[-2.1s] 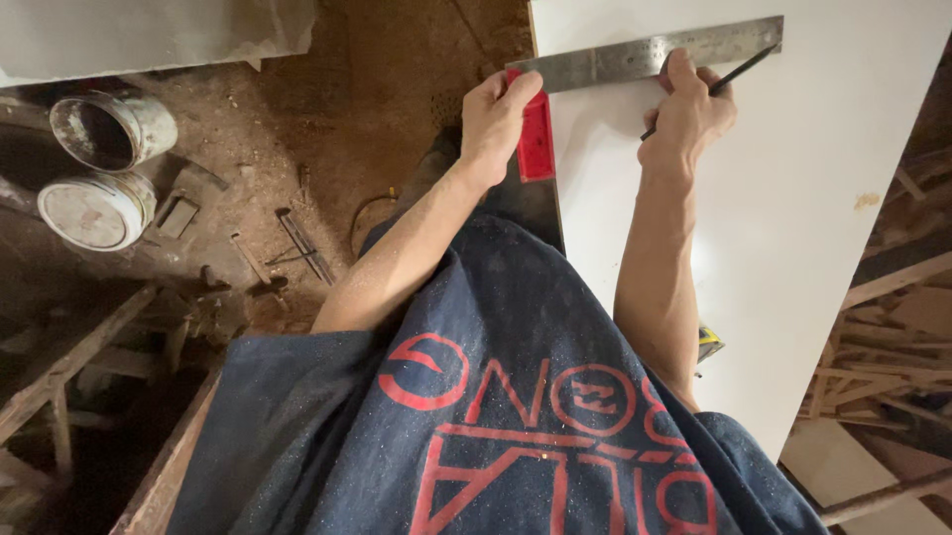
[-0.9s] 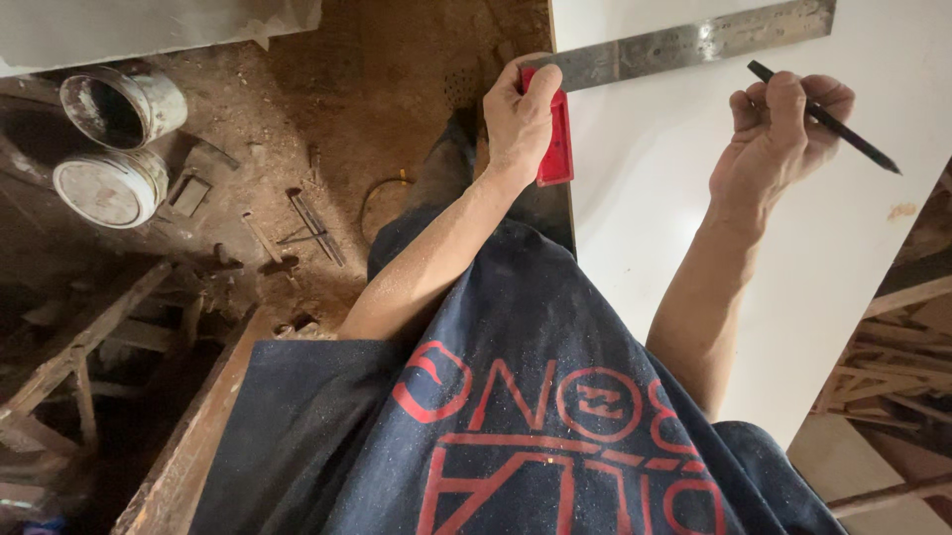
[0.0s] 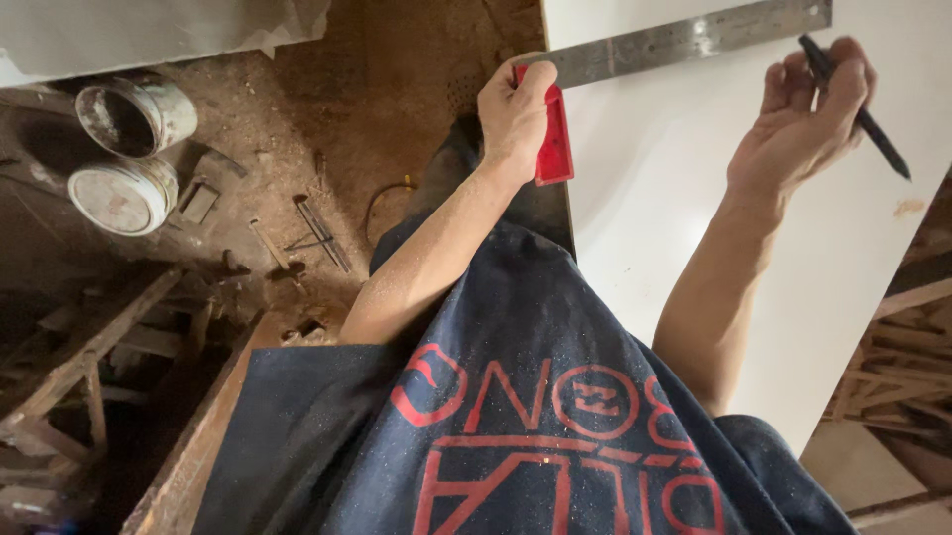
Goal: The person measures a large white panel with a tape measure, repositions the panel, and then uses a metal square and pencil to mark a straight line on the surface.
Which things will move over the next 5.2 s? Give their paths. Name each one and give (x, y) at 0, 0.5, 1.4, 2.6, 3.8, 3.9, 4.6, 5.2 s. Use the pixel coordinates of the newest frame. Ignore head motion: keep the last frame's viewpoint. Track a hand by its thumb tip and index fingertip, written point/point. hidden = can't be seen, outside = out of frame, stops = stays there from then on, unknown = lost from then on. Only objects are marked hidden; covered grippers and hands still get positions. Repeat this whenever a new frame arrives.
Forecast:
black pen: (855, 108) (875, 60) (912, 31) (869, 67) (876, 59) (878, 58) (866, 66) (858, 53)
left hand: (547, 69)/(549, 65) (537, 71)/(536, 60) (534, 69)/(532, 59) (535, 72)/(532, 64) (547, 69)/(549, 63) (547, 68)/(549, 63) (541, 73)/(540, 64) (525, 69)/(524, 62)
right hand: (844, 65)/(833, 49) (852, 13)/(855, 7) (881, 14)/(877, 1) (858, 14)/(855, 16) (863, 17)/(866, 13) (865, 16)/(866, 14) (843, 28)/(857, 16) (842, 10)/(839, 8)

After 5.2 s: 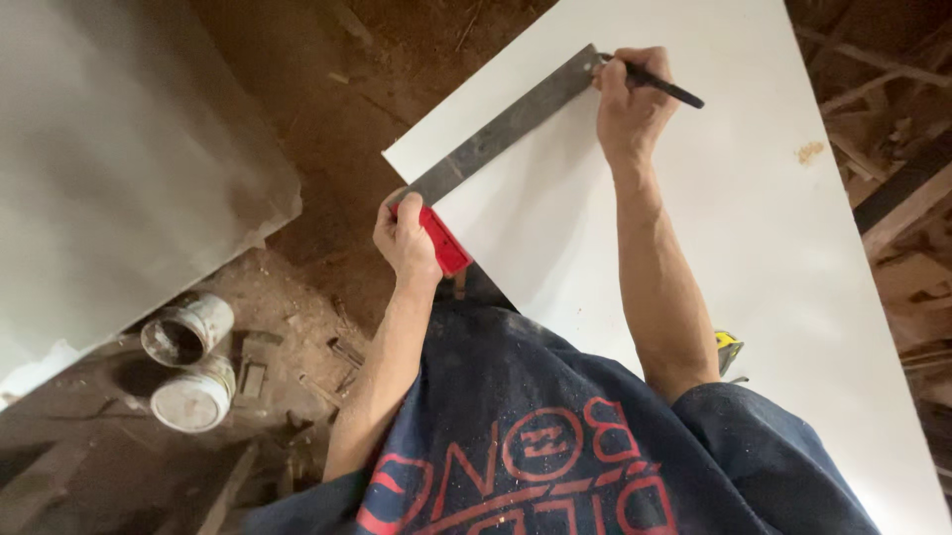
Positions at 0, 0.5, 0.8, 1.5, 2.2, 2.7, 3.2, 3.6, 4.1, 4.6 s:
metal try square with red handle: (480, 149) (478, 150) (479, 153) (492, 183) (525, 193) (526, 192) (525, 194) (513, 199) stops
black pen: (652, 80) (643, 87) (643, 86) (687, 130) (694, 146) (692, 141) (696, 140) (680, 140) stops
left hand: (413, 197)/(413, 191) (412, 197)/(413, 193) (412, 199)/(413, 194) (422, 231)/(426, 226) (460, 235)/(460, 229) (461, 236)/(463, 230) (458, 239)/(456, 232) (452, 242)/(451, 235) stops
right hand: (618, 59)/(617, 59) (612, 61)/(617, 71) (615, 62)/(616, 74) (655, 99)/(655, 102) (658, 123)/(662, 118) (656, 121)/(662, 114) (661, 110)/(666, 103) (650, 115)/(651, 111) (648, 113)/(648, 118) (648, 113)/(647, 122)

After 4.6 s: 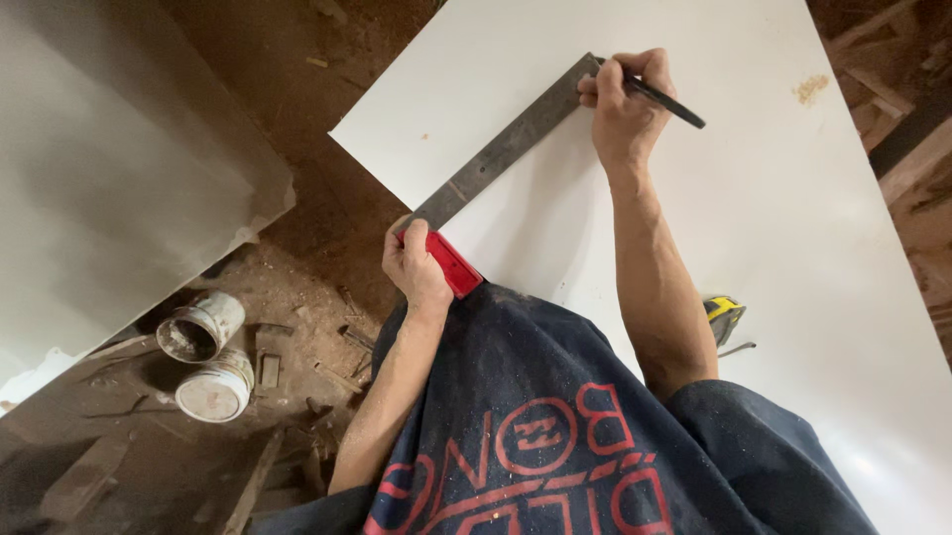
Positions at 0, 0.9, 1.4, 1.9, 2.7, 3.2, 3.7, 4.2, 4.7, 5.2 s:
metal try square with red handle: (483, 168) (444, 213) (477, 235) (450, 293) (533, 437) (623, 529) outside outside outside outside
black pen: (650, 92) (652, 88) (700, 99) (635, 462) (487, 529) outside outside outside outside outside
left hand: (417, 223)/(418, 217) (357, 253)/(362, 247) (383, 258)/(388, 250) (368, 260)/(371, 261) (513, 393)/(515, 393) (605, 505)/(606, 504) outside outside outside outside
right hand: (618, 60)/(618, 70) (615, 62)/(615, 63) (662, 70)/(659, 77) (625, 448)/(595, 419) (496, 515)/(485, 502) outside outside outside outside outside

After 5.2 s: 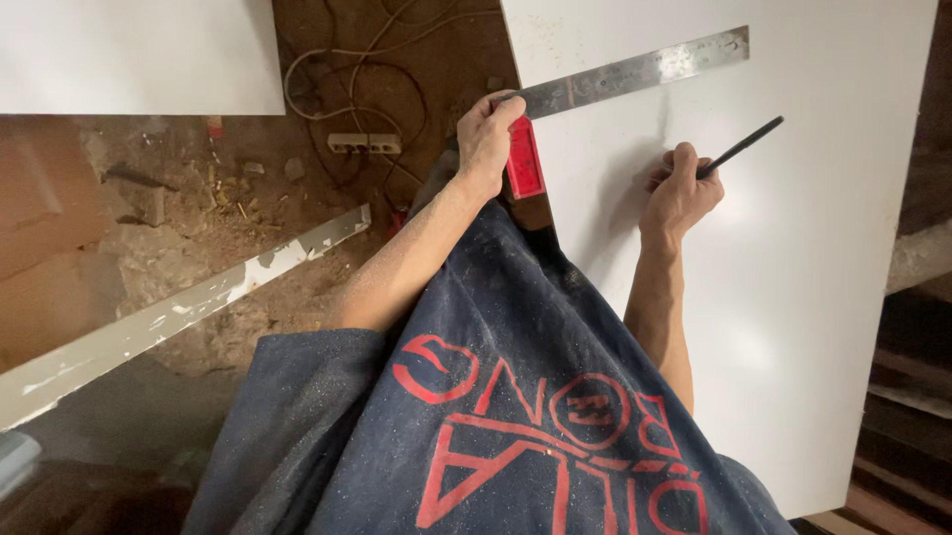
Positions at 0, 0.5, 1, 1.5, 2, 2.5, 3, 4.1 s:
black pen: (729, 155) (731, 150) (736, 147) (738, 148) (739, 148) (737, 148) (735, 149) (806, 70)
right hand: (685, 146)/(680, 170) (686, 144)/(680, 168) (689, 142)/(685, 163) (690, 142)/(684, 165) (691, 142)/(685, 171) (690, 141)/(685, 165) (688, 141)/(684, 165) (778, 35)/(785, 27)

